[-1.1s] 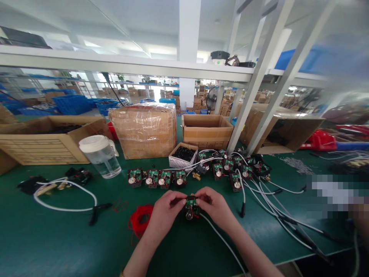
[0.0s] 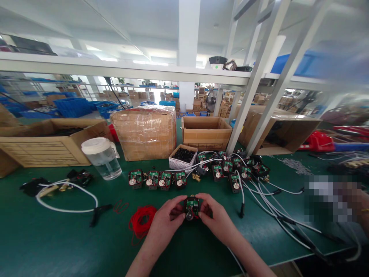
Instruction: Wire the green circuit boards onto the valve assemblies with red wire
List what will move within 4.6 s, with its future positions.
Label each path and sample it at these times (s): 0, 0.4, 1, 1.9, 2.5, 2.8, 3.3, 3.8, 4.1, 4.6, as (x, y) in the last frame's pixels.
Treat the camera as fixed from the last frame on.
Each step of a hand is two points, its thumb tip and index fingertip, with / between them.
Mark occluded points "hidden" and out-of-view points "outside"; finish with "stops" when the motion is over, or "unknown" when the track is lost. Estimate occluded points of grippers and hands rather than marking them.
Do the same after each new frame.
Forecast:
left hand: (184, 215)/(186, 198) (184, 219)/(187, 199) (190, 219)/(187, 198) (183, 223)/(187, 198) (186, 201)/(188, 199) (185, 201)/(188, 200) (185, 217)/(187, 198) (188, 220)/(186, 198) (190, 218)/(186, 198) (186, 223)/(187, 198)
right hand: (202, 216)/(195, 198) (202, 218)/(195, 198) (199, 220)/(194, 198) (204, 178)/(200, 173) (197, 199)/(195, 197) (197, 201)/(194, 199) (203, 210)/(194, 198) (202, 220)/(194, 197) stops

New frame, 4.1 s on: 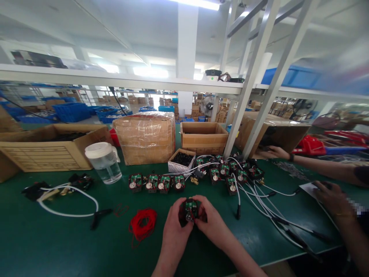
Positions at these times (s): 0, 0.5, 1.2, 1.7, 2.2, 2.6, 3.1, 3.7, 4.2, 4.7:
right hand: (200, 222)/(192, 200) (202, 222)/(192, 199) (200, 217)/(192, 199) (200, 218)/(192, 200) (196, 201)/(192, 200) (200, 206)/(192, 199) (201, 220)/(192, 199) (201, 223)/(192, 198) stops

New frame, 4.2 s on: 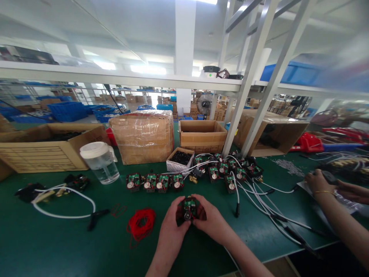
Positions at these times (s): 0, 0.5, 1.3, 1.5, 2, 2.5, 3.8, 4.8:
right hand: (196, 223)/(191, 197) (197, 222)/(192, 197) (198, 221)/(191, 197) (199, 221)/(191, 197) (199, 219)/(191, 197) (200, 215)/(193, 198) (200, 210)/(193, 199) (200, 207)/(193, 199)

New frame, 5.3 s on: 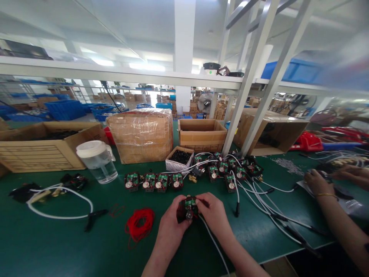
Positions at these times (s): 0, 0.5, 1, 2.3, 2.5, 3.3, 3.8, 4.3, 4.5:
small black plastic cap: hidden hidden hidden hidden (190, 176) (203, 207) (204, 205) (195, 209) hidden
left hand: (188, 221)/(187, 199) (188, 221)/(186, 199) (185, 224)/(184, 197) (182, 215)/(180, 199) stops
right hand: (198, 200)/(194, 201) (200, 195)/(195, 200) (198, 177)/(197, 182) (180, 153)/(181, 153) (192, 174)/(191, 172) (204, 210)/(203, 204) (208, 204)/(204, 205) (195, 212)/(197, 208) (196, 215)/(195, 205)

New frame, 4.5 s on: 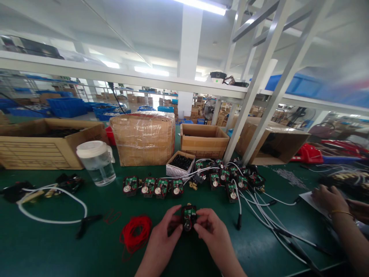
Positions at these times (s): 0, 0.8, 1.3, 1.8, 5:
valve assembly with green circuit board and white hose: (189, 217) (189, 220) (189, 220) (189, 221) (220, 196)
valve assembly with green circuit board and white hose: (70, 182) (70, 182) (70, 182) (70, 182) outside
left hand: (181, 226)/(181, 208) (181, 230)/(185, 208) (183, 230)/(189, 208) (183, 231)/(189, 209) outside
right hand: (196, 226)/(196, 215) (194, 223)/(194, 223) (193, 223)/(194, 225) (193, 220)/(196, 222) unknown

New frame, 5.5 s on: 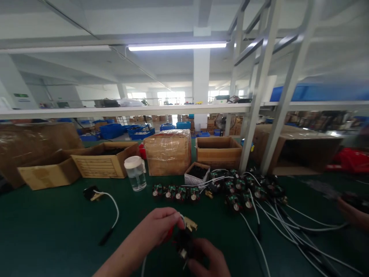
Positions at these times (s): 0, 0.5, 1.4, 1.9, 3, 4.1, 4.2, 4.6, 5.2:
valve assembly with green circuit board and white hose: (184, 242) (219, 217) (198, 223) stops
short piece of red wire: hidden hidden hidden hidden (147, 215) (194, 217) (194, 219) (198, 223) (200, 231)
right hand: (188, 264)/(185, 251) (222, 200)/(218, 208) (202, 209)/(199, 209) (204, 218)/(200, 209) (165, 257)/(158, 245) (195, 216)/(195, 218) (196, 218)/(196, 219) (199, 224)/(199, 224) (205, 231)/(204, 232)

